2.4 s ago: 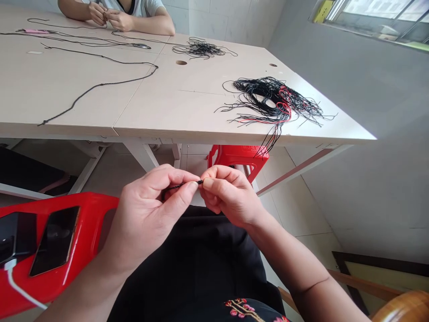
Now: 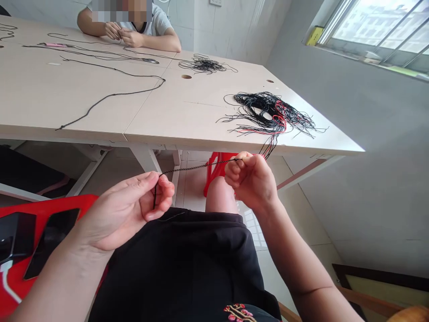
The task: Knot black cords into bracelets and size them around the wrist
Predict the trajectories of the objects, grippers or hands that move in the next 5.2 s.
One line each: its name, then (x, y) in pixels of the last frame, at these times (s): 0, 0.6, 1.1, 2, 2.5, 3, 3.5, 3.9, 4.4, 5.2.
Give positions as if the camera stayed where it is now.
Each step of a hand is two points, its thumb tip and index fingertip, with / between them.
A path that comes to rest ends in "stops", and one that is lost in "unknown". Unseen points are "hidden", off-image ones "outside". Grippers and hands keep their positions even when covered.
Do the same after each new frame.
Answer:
black knotted cord: (180, 170) (181, 147) (184, 95) (176, 98) (172, 99) (170, 98) (177, 99) (174, 95) (158, 98) (193, 146)
left hand: (164, 178)/(166, 188) (148, 156)/(148, 151) (176, 98)/(166, 94) (165, 98)/(162, 96) (155, 90)/(162, 95) (155, 87)/(163, 95) (164, 99)/(162, 94) (162, 98)/(159, 92) (155, 96)/(153, 92) (189, 154)/(193, 159)
right hand: (240, 164)/(245, 169) (242, 139)/(240, 147) (229, 104)/(233, 101) (231, 111)/(233, 103) (232, 112)/(234, 107) (232, 111)/(235, 108) (236, 107)/(240, 104) (234, 106)/(236, 105) (227, 100)/(229, 102) (204, 151)/(201, 140)

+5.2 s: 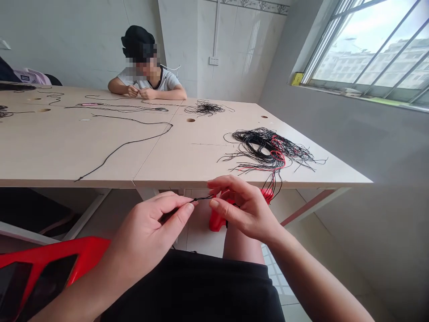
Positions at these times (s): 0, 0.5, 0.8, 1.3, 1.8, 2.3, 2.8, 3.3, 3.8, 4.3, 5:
black knotted cord: (198, 199) (202, 217) (200, 219) (197, 220) (200, 226) (206, 227) (206, 225) (212, 235) (205, 227) (208, 228) (209, 233)
left hand: (195, 207)/(199, 209) (200, 224)/(209, 221) (197, 225)/(200, 235) (190, 223)/(191, 232) (194, 226)/(195, 239) (198, 228)/(197, 238) (201, 223)/(204, 232) (210, 239)/(211, 239) (201, 234)/(201, 226) (207, 233)/(206, 234) (208, 235)/(205, 254)
right hand: (209, 206)/(206, 192) (206, 220)/(201, 216) (203, 222)/(199, 224) (200, 224)/(197, 221) (203, 230)/(202, 234) (210, 231)/(207, 230) (214, 232)/(205, 226) (219, 230)/(212, 239) (217, 226)/(215, 232) (216, 233)/(208, 230) (213, 235)/(207, 235)

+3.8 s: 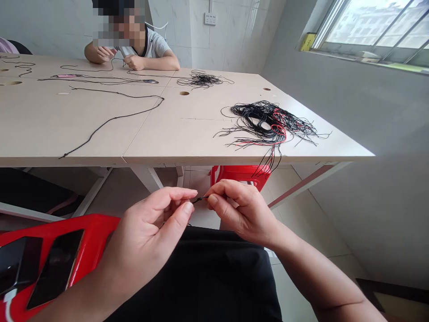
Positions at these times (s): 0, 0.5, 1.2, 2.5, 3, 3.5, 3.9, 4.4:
black knotted cord: (196, 200) (199, 201) (200, 205) (194, 208) (200, 205) (200, 209) (202, 209) (202, 194)
left hand: (192, 207)/(193, 199) (198, 205)/(198, 207) (198, 207)/(196, 225) (194, 214)/(184, 235) (198, 212)/(192, 231) (205, 215)/(198, 233) (203, 213)/(190, 235) (202, 213)/(191, 229)
right hand: (209, 198)/(207, 205) (207, 205)/(198, 201) (204, 207)/(198, 207) (208, 208)/(204, 217) (203, 222)/(201, 215) (207, 212)/(201, 213) (210, 214)/(210, 221) (203, 208)/(204, 205)

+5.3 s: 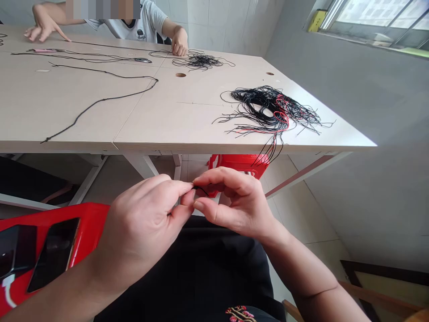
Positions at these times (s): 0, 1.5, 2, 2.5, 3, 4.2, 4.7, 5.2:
black knotted cord: (199, 188) (197, 188) (196, 194) (199, 185) (200, 184) (172, 245) (169, 241) (133, 223)
left hand: (185, 196)/(192, 198) (193, 194)/(199, 196) (184, 194)/(194, 194) (191, 191)/(195, 188) (192, 190)/(195, 190) (169, 244)/(172, 251) (157, 248)/(163, 249) (24, 281)/(38, 280)
right hand: (194, 202)/(194, 187) (203, 198)/(195, 187) (207, 189)/(202, 193) (205, 189)/(202, 197) (199, 190)/(199, 185) (170, 243)/(176, 247) (173, 236)/(179, 241) (184, 202)/(189, 205)

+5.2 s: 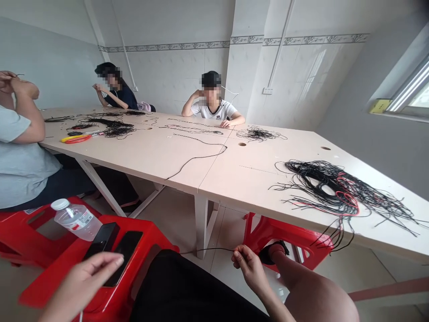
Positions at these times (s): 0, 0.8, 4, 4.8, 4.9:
black knotted cord: (191, 251) (217, 261) (225, 272) (238, 278) (240, 279)
left hand: (130, 262)/(129, 267) (161, 279)/(161, 287) (175, 281)/(183, 276) (179, 283)/(186, 278) (190, 283)/(198, 273)
right hand: (234, 251)/(235, 257) (245, 255)/(248, 263) (279, 273)/(272, 263) unknown

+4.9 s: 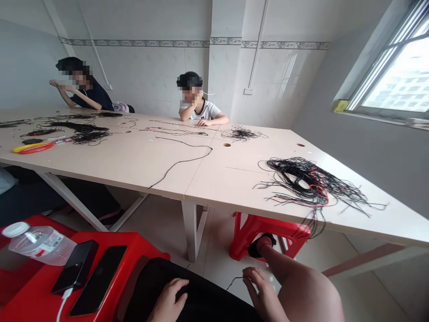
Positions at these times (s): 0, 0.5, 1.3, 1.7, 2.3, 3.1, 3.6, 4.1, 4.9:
black knotted cord: (231, 283) (228, 283) (222, 227) (214, 218) (207, 213) (198, 212) (194, 213) (222, 247) (240, 228)
left hand: (182, 294)/(190, 282) (224, 285)/(229, 286) (204, 229)/(202, 223) (182, 214)/(177, 204) (159, 211)/(163, 202) (148, 209)/(155, 203) (147, 207)/(153, 202) unknown
right hand: (256, 277)/(252, 269) (234, 283)/(230, 288) (291, 224)/(290, 231) (288, 229)/(283, 231) (307, 222)/(306, 226) (313, 223)/(314, 225) (316, 222)/(317, 225) (289, 220)/(286, 227) (256, 237)/(254, 231)

